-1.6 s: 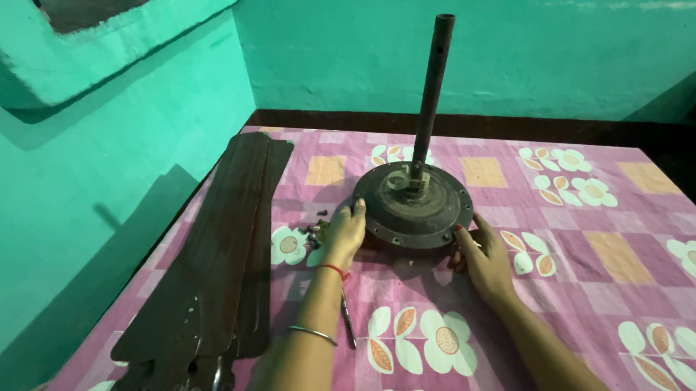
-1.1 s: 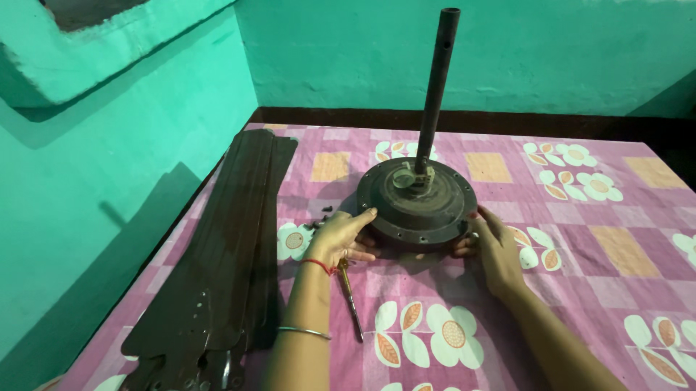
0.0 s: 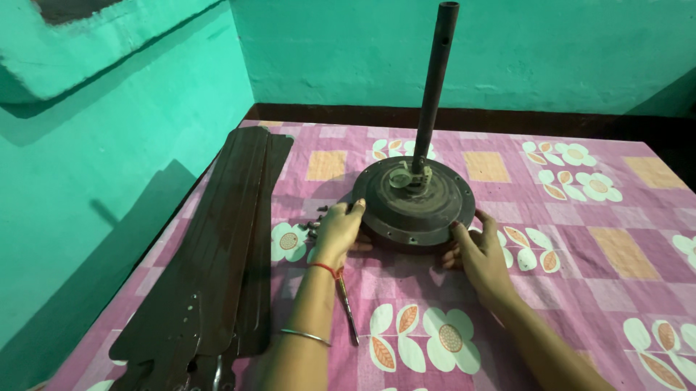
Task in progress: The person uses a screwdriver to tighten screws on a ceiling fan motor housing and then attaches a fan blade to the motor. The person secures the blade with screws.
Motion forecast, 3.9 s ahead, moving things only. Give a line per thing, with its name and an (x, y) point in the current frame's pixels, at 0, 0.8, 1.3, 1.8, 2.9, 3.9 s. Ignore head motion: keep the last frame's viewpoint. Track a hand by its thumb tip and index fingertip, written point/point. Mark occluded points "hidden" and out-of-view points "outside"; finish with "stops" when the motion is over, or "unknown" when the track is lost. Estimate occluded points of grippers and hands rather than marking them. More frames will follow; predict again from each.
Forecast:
dark ceiling fan motor with downrod: (413, 201) (409, 204) (411, 205) (409, 207) (425, 215) (425, 215)
left hand: (365, 199)/(366, 212) (371, 229)/(361, 245) (367, 214)/(358, 231) (361, 206)/(358, 223) (291, 198)/(291, 204) (270, 232)/(211, 219)
right hand: (459, 228)/(470, 212) (472, 218)/(464, 209) (470, 220)/(465, 207) (466, 225)/(459, 207) (403, 262)/(402, 229) (299, 264)/(290, 234)

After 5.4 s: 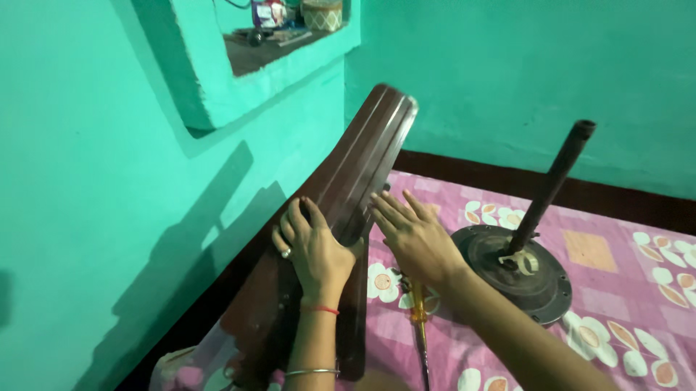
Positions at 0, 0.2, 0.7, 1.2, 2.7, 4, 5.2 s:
dark brown fan blade: (321, 223) (344, 188) (529, 183) (660, 290) outside outside outside
left hand: (363, 235)/(305, 202) (375, 223)/(311, 174) (477, 251)/(463, 138) (612, 331)/(672, 246) (659, 337)/(671, 326) (458, 249)/(466, 228) (428, 272)/(420, 252)
right hand: (387, 238)/(372, 204) (409, 218)/(376, 180) (501, 198)/(481, 119) (624, 314)/(695, 222) outside (528, 325)/(520, 291) (434, 262)/(431, 258)

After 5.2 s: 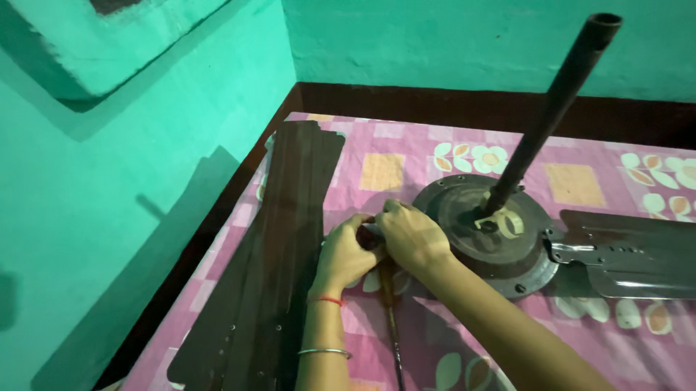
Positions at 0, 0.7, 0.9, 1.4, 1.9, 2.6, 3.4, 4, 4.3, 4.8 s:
dark brown fan blade: (647, 256) (647, 256) (647, 256) (647, 256) outside outside outside outside stops
left hand: (385, 245)/(375, 221) (400, 243)/(394, 223) (419, 236)/(425, 230) (590, 316)/(579, 303) (609, 297)/(620, 289) (619, 281)/(632, 281) (610, 288)/(623, 276) (620, 283)/(629, 281) (617, 285)/(635, 288) (613, 290)/(619, 286)
right hand: (394, 229)/(390, 223) (495, 260)/(489, 245) (579, 247)/(572, 230) (614, 249)/(613, 230) (571, 231)/(575, 217) (571, 229)/(564, 215) (567, 225)/(562, 211) (570, 232)/(565, 218) (564, 228)/(561, 217) (566, 231)/(558, 218)

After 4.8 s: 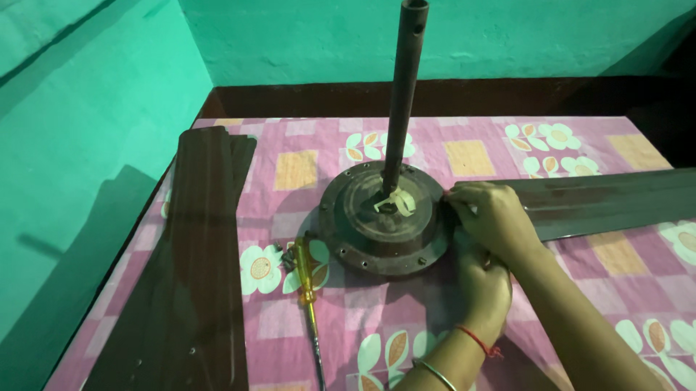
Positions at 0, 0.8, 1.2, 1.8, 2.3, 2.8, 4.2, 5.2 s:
dark brown fan blade: (583, 204) (643, 229) stops
yellow-handled screwdriver: (308, 300) (308, 300) (314, 297) (397, 157) (483, 132) (503, 121) (493, 132) (503, 132)
left hand: (501, 247)/(505, 242) (327, 271)/(307, 260) (319, 266)/(295, 236) (402, 151)/(366, 80) (487, 127)/(506, 56) (509, 119)/(529, 34) (512, 118)/(512, 43) (515, 121)/(523, 45)

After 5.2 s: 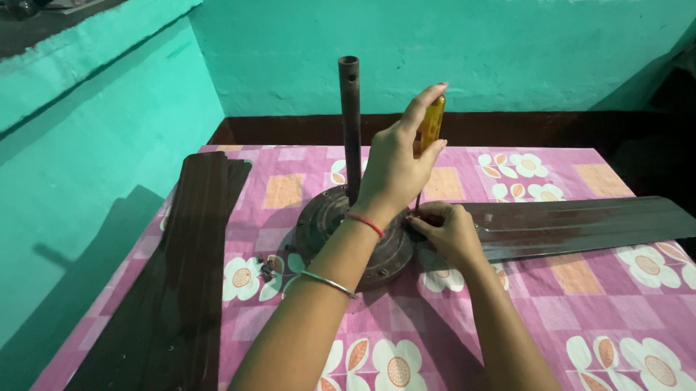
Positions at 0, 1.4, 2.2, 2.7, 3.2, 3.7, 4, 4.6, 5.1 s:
yellow-handled screwdriver: (426, 150) (374, 323) (374, 323) (374, 323) (381, 318) (392, 260) (403, 150) (432, 148) (422, 152)
left hand: (449, 143)/(442, 82) (468, 305)/(456, 280) (469, 294)/(449, 275) (469, 305)/(446, 290) (417, 331)/(396, 308) (396, 272)/(385, 245) (427, 149)/(392, 68) (450, 147)/(447, 80) (441, 150)/(433, 88)
right hand: (413, 220)/(417, 216) (417, 221)/(419, 213) (412, 243)/(415, 239) (417, 223)/(418, 216) stops

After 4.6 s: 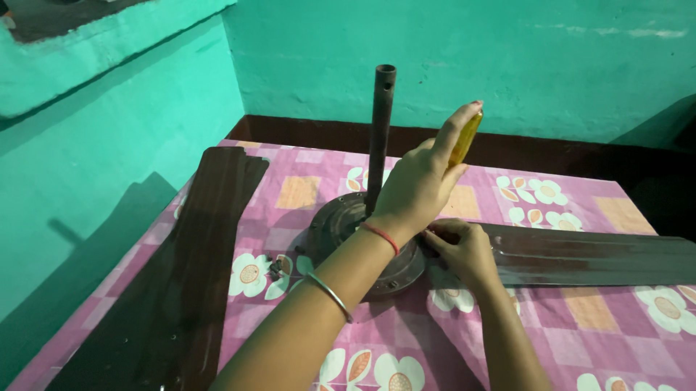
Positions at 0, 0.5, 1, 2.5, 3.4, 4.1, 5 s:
left hand: (469, 166)/(473, 100) (460, 168)/(458, 107) (476, 165)/(485, 107) (475, 157)/(475, 104) (474, 155)/(478, 106) (473, 157)/(480, 106) (475, 153)/(483, 102)

